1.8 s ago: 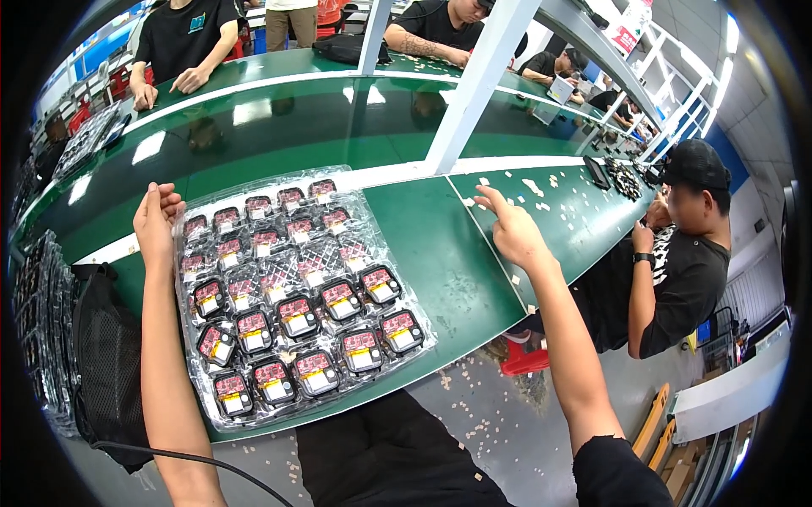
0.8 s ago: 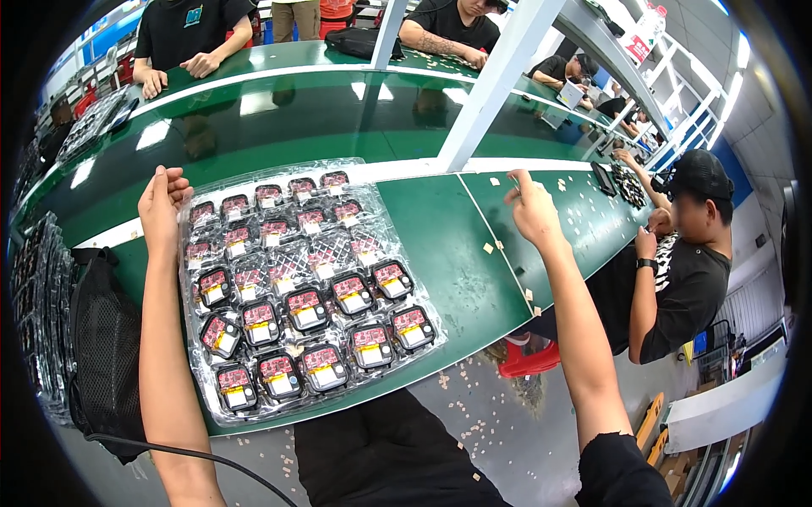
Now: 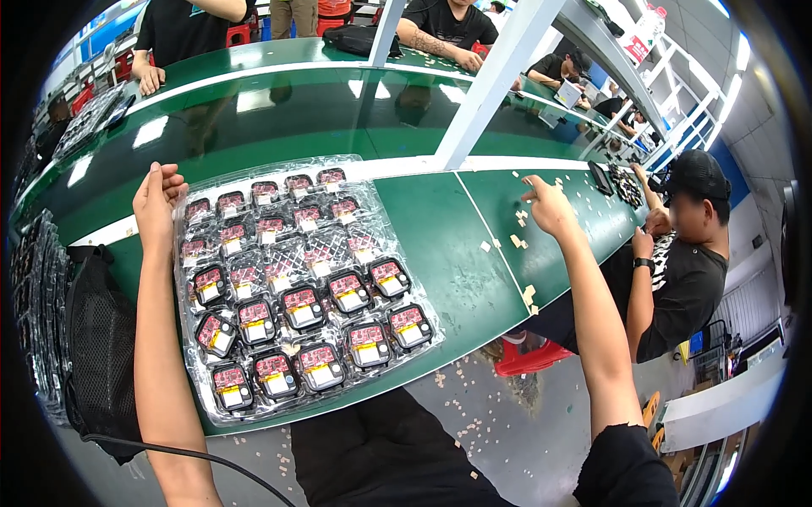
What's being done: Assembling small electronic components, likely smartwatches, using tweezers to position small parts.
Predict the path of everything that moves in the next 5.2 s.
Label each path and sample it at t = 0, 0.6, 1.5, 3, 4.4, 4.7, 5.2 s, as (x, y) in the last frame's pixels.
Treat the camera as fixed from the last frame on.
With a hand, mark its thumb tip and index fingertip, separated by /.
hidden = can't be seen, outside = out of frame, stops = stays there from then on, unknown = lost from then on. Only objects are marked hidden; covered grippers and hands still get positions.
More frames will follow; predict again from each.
right hand: (538, 199)/(526, 180) (541, 242)/(524, 216) (529, 259)/(509, 236) (571, 290)/(559, 253) (557, 192)/(549, 172) (557, 190)/(548, 170) (552, 183)/(543, 172)

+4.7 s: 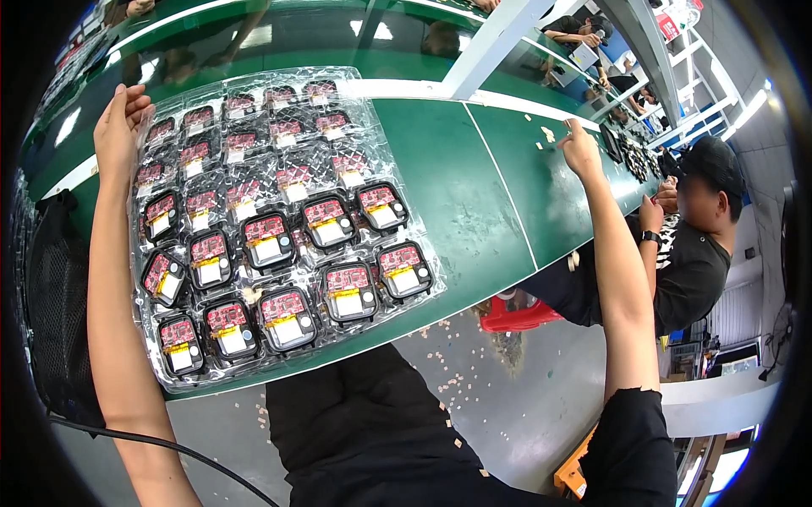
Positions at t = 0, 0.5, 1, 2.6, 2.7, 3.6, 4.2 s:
right hand: (571, 144)/(563, 122) (566, 135)/(557, 123) (564, 137)/(553, 117) (585, 206)/(564, 177) (587, 211)/(565, 182) (581, 257)/(567, 217) (590, 261)/(581, 234)

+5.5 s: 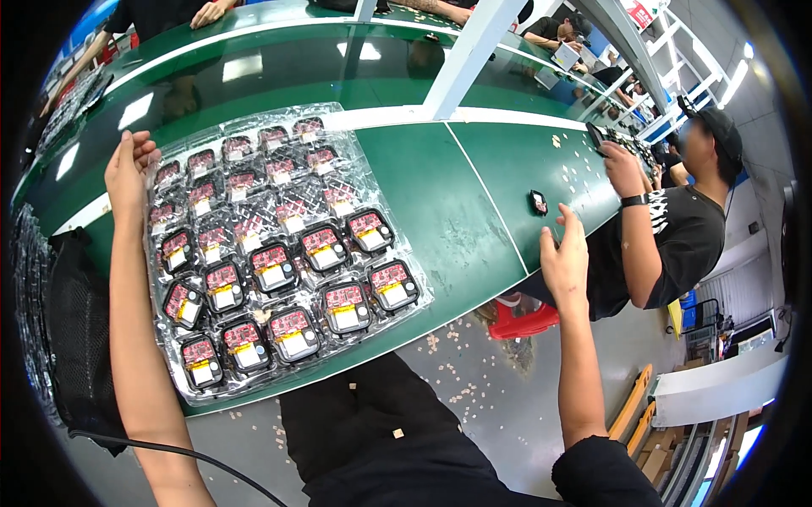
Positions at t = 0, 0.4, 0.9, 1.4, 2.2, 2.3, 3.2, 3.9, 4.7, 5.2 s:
metal tweezers: hidden hidden (466, 407) (407, 396) (321, 443) (317, 444) (305, 434) (296, 413) (327, 409) (327, 405)
black smartwatch case with red circuit board: (538, 203) (529, 205) (369, 398) (306, 430) (281, 466) (277, 464) (277, 458) (269, 439) (299, 457) (301, 451)
left hand: (127, 135)/(146, 134) (120, 134)/(141, 133) (220, 463)/(208, 314) (348, 501)/(282, 374) outside/(273, 413) outside/(269, 414) outside/(263, 408) (298, 500)/(222, 384) (337, 503)/(268, 455) (342, 486)/(278, 455)
right hand: (548, 230)/(565, 205) (529, 212)/(548, 187) (371, 442)/(406, 349) (365, 495)/(354, 357) (334, 458)/(338, 427) (332, 458)/(336, 426) (325, 436)/(334, 421) (304, 423)/(307, 397) (312, 464)/(293, 397) (315, 452)/(291, 401)

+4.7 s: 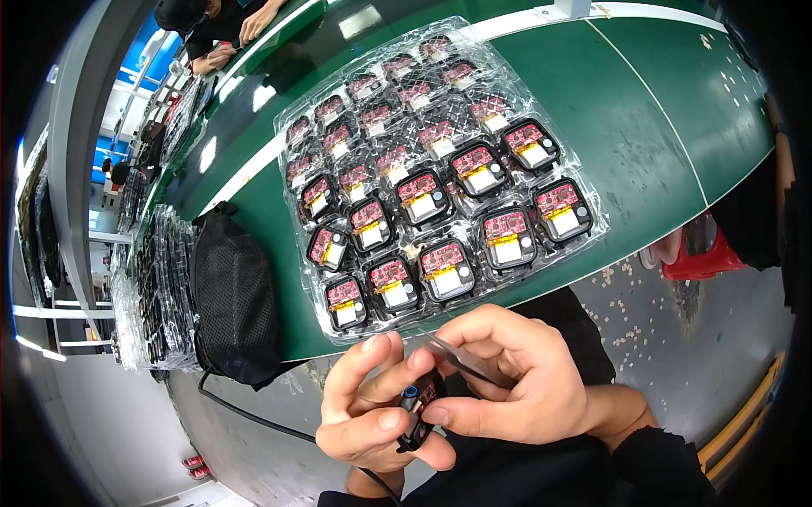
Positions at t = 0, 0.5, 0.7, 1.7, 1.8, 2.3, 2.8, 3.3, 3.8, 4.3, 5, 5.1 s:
metal tweezers: (462, 360) (460, 356) (464, 355) (464, 355) (463, 355) (462, 347) (465, 341) (432, 357) (418, 344) stops
black smartwatch case with red circuit board: (420, 408) (423, 402) (428, 401) (436, 398) (436, 398) (431, 396) (428, 398) (372, 367) (385, 372) (390, 376) stops
left hand: (442, 461)/(383, 405) (454, 445)/(395, 406) (457, 448)/(408, 406) (475, 420)/(436, 394) (470, 417)/(438, 396) (467, 427)/(420, 380) (448, 458)/(401, 383) (348, 426)/(348, 315) (382, 437)/(358, 317) (393, 443)/(360, 319) (398, 430)/(359, 318) (400, 427)/(360, 316)
right hand: (431, 417)/(425, 345) (433, 408)/(421, 350) (437, 401)/(429, 346) (439, 397)/(436, 346) (439, 394)/(436, 348) (440, 390)/(430, 346) (432, 403)/(423, 351) (432, 389)/(427, 339) (446, 346)/(443, 330) stops

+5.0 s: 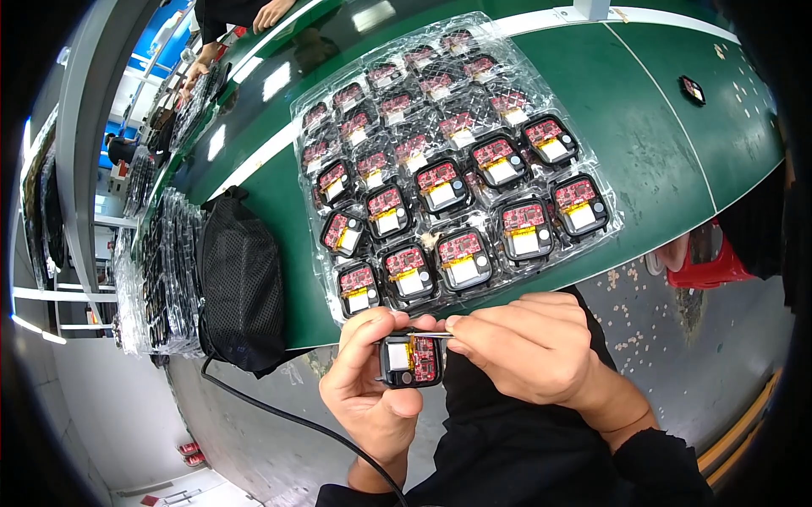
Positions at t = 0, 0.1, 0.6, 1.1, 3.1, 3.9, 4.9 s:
metal tweezers: (439, 335) (438, 335) (529, 317) (664, 217) (682, 301) (566, 319) (541, 336)
black smartwatch case with red circuit board: (412, 360) (413, 359) (367, 357) (346, 168) (356, 157) stops
black smartwatch case with red circuit board: (691, 90) (691, 90) (691, 90) (691, 90) (637, 268) (497, 367) (507, 360)
left hand: (413, 419)/(374, 304) (415, 416)/(375, 302) (379, 431)/(333, 309) (384, 174)/(352, 158) (459, 407)/(520, 334) (504, 414)/(466, 314) (523, 402)/(478, 328)
right hand: (459, 342)/(459, 322) (462, 342)/(459, 322) (521, 322)/(536, 294) (654, 222)/(661, 209) (627, 278)/(658, 192) (548, 349)/(553, 290) (549, 337)/(555, 321)

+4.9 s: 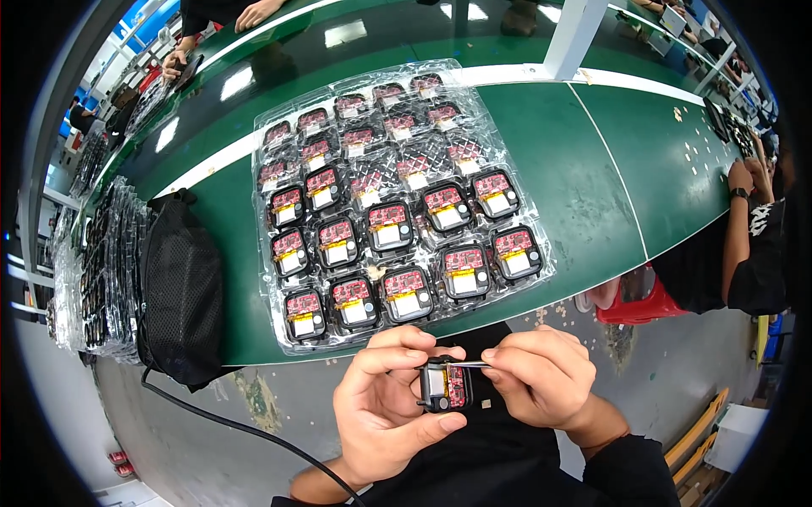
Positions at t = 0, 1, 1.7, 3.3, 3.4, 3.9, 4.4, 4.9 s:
metal tweezers: (475, 365) (470, 366) (568, 217) hidden hidden (494, 381) (461, 360) (458, 355)
black smartwatch case with red circuit board: (447, 385) (447, 387) (378, 233) (376, 170) stops
black smartwatch case with red circuit board: hidden hidden hidden (589, 204) (568, 239) (442, 387) (436, 378) (434, 375)
left hand: (461, 422)/(419, 356) (461, 419)/(419, 363) (388, 258)/(356, 226) (480, 406)/(473, 357) (475, 407)/(472, 355) (445, 421)/(428, 339) (445, 417)/(414, 338) (455, 414)/(415, 342)
right hand: (482, 366)/(488, 352) (477, 366)/(484, 354) (561, 226)/(566, 212) (593, 230)/(619, 175) (555, 274)/(582, 201) (461, 412)/(490, 347) (475, 365)/(483, 355) (469, 360)/(478, 345)

